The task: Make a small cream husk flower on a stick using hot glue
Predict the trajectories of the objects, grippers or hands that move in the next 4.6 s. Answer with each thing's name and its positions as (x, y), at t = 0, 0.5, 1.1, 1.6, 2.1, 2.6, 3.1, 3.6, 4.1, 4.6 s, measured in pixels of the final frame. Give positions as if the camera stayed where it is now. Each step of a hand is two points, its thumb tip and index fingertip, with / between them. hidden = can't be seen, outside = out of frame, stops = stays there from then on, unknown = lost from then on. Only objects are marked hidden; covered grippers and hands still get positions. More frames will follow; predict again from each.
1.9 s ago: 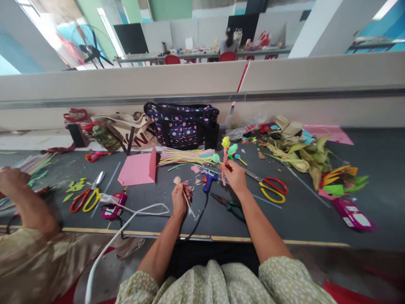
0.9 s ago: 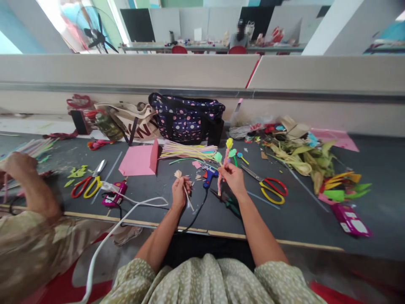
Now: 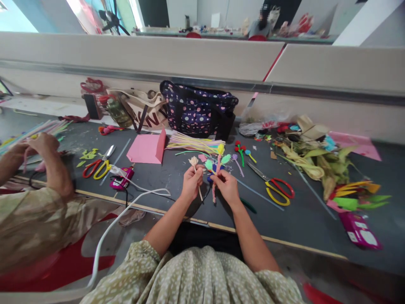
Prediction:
cream husk flower on a stick: (195, 168) (197, 168) (200, 169) (200, 171) (200, 175) (200, 177) (201, 177) (202, 181) (201, 178) (200, 157)
pink stem with yellow and green buds: (218, 165) (217, 167) (220, 168) (232, 170) (266, 168) (266, 162) stops
green-handled pliers: (244, 203) (244, 203) (244, 203) (244, 203) (244, 203) (244, 203) (235, 197) (237, 201) (242, 200) (238, 168)
left hand: (202, 168)/(202, 169) (208, 168)/(204, 170) (211, 171)/(208, 173) (202, 169)/(207, 170) (202, 172)/(203, 176) (202, 176)/(200, 179) (202, 177)/(199, 178) (203, 182)/(200, 183) (203, 179)/(200, 178) (203, 156)/(201, 157)
right hand: (212, 176)/(216, 181) (212, 178)/(216, 183) (214, 178)/(216, 181) (231, 175)/(231, 179) (264, 173)/(264, 176) (267, 168)/(269, 170) (243, 206)/(242, 198) (241, 212)/(239, 195) (238, 206)/(233, 197) (240, 170)/(236, 165)

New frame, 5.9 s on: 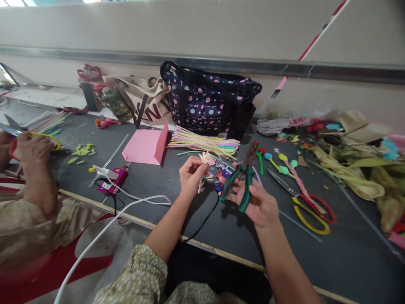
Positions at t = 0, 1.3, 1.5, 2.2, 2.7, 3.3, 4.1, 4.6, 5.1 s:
green-handled pliers: (244, 172) (252, 171) (243, 171) (244, 174) (241, 171) (223, 180) (251, 175) (239, 175) (238, 177)
left hand: (208, 165)/(204, 166) (201, 163)/(207, 169) (203, 163)/(208, 168) (200, 162)/(204, 165) (200, 161)/(197, 164) (202, 164)/(196, 166) (198, 159)/(203, 159) (202, 159)/(202, 158) (208, 163)/(205, 159)
right hand: (249, 185)/(239, 168) (243, 186)/(242, 171) (239, 187)/(237, 171) (238, 192)/(243, 164) (241, 185)/(237, 166) (232, 199)/(228, 170) (245, 183)/(245, 168) (229, 194)/(232, 171) (231, 198)/(232, 169)

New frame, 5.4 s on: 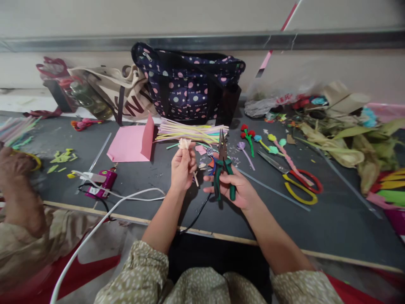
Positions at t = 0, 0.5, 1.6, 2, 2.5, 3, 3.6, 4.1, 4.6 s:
cream husk flower on a stick: (186, 150) (186, 153) (195, 157) (196, 156) (196, 156) (192, 155) (184, 150) stops
left hand: (189, 149)/(194, 145) (188, 152)/(190, 145) (196, 157)/(197, 152) (197, 157)/(197, 152) (198, 157)/(199, 151) (193, 155)/(198, 149) (183, 148)/(189, 142) (186, 149)/(192, 143) (185, 150)/(191, 143)
right hand: (220, 179)/(217, 156) (228, 170)/(224, 154) (233, 172)/(222, 154) (239, 171)/(226, 153) (240, 170)/(227, 151) (224, 171)/(221, 161) (218, 180)/(218, 163) (226, 183)/(225, 167) (222, 179)/(222, 164)

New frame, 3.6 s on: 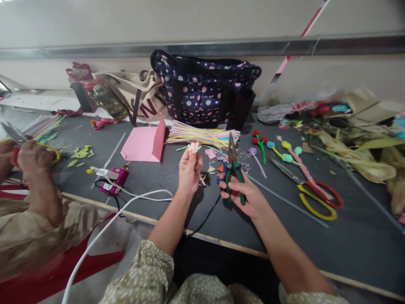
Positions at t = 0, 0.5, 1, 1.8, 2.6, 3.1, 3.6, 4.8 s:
cream husk flower on a stick: (195, 153) (197, 154) (196, 154) (203, 159) (206, 160) stops
green-handled pliers: (234, 166) (237, 166) (232, 162) (236, 172) stops
left hand: (195, 150)/(200, 145) (198, 152)/(204, 147) (197, 153)/(203, 146) (204, 158)/(208, 151) (207, 159)/(211, 156) (208, 162)/(212, 164) (208, 161)/(212, 159) (208, 161)/(212, 156)
right hand: (229, 185)/(229, 168) (236, 188)/(236, 173) (233, 185)/(233, 169) (243, 189)/(237, 178) (245, 186)/(240, 179) (247, 185)/(242, 182) (245, 186)/(239, 177) (247, 187)/(239, 175)

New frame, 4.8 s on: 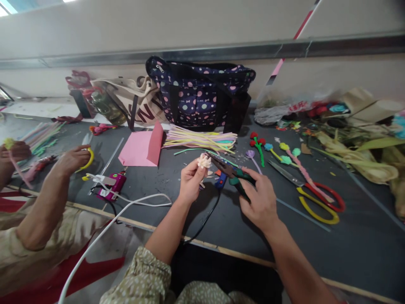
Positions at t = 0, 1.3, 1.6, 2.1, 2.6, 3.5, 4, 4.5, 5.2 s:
green-handled pliers: (234, 175) (235, 181) (229, 183) (226, 186) (225, 188) (230, 185) (232, 185) (232, 182) (238, 180)
left hand: (204, 166)/(208, 160) (201, 166)/(202, 152) (204, 166)/(204, 154) (194, 159)/(203, 151) (200, 164)/(203, 154) (205, 169)/(207, 157) (206, 169)/(208, 157) (198, 162)/(198, 150) (201, 160)/(198, 150)
right hand: (245, 191)/(235, 180) (239, 193)/(236, 186) (237, 194)/(232, 187) (236, 196)/(231, 188) (236, 197)/(232, 190) (241, 193)/(240, 189) (242, 193)/(240, 189) (240, 195)/(235, 187) (244, 192)/(241, 186)

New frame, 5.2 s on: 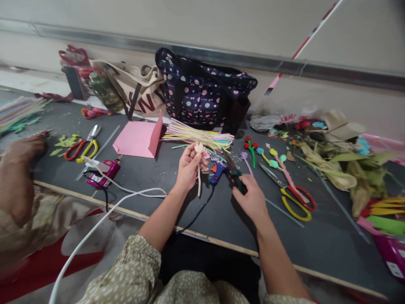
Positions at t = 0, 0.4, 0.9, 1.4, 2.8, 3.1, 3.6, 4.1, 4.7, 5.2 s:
cream husk flower on a stick: (199, 155) (201, 157) (202, 161) (205, 162) (201, 166) (202, 166) (203, 176) (204, 177) (206, 178) (206, 161)
pink stem with yellow and green buds: (283, 167) (283, 167) (282, 167) (302, 158) (187, 97) (174, 116) (148, 106) (157, 131) (142, 145) (142, 145)
green-handled pliers: (235, 174) (250, 206) stops
left hand: (202, 154)/(199, 145) (205, 155)/(201, 147) (207, 158)/(203, 148) (208, 161)/(207, 150) (198, 167)/(206, 155) (198, 167)/(207, 156) (196, 179)/(209, 167) (198, 182)/(210, 169) (201, 181)/(212, 168) (206, 158)/(208, 149)
right hand: (236, 188)/(234, 183) (251, 217)/(252, 211) (286, 172)/(295, 179) (293, 169)/(297, 173) (189, 112)/(189, 112) (187, 118)/(188, 119) (153, 118)/(160, 121) (150, 142)/(154, 142) (174, 146)/(174, 141) (220, 205)/(215, 196)

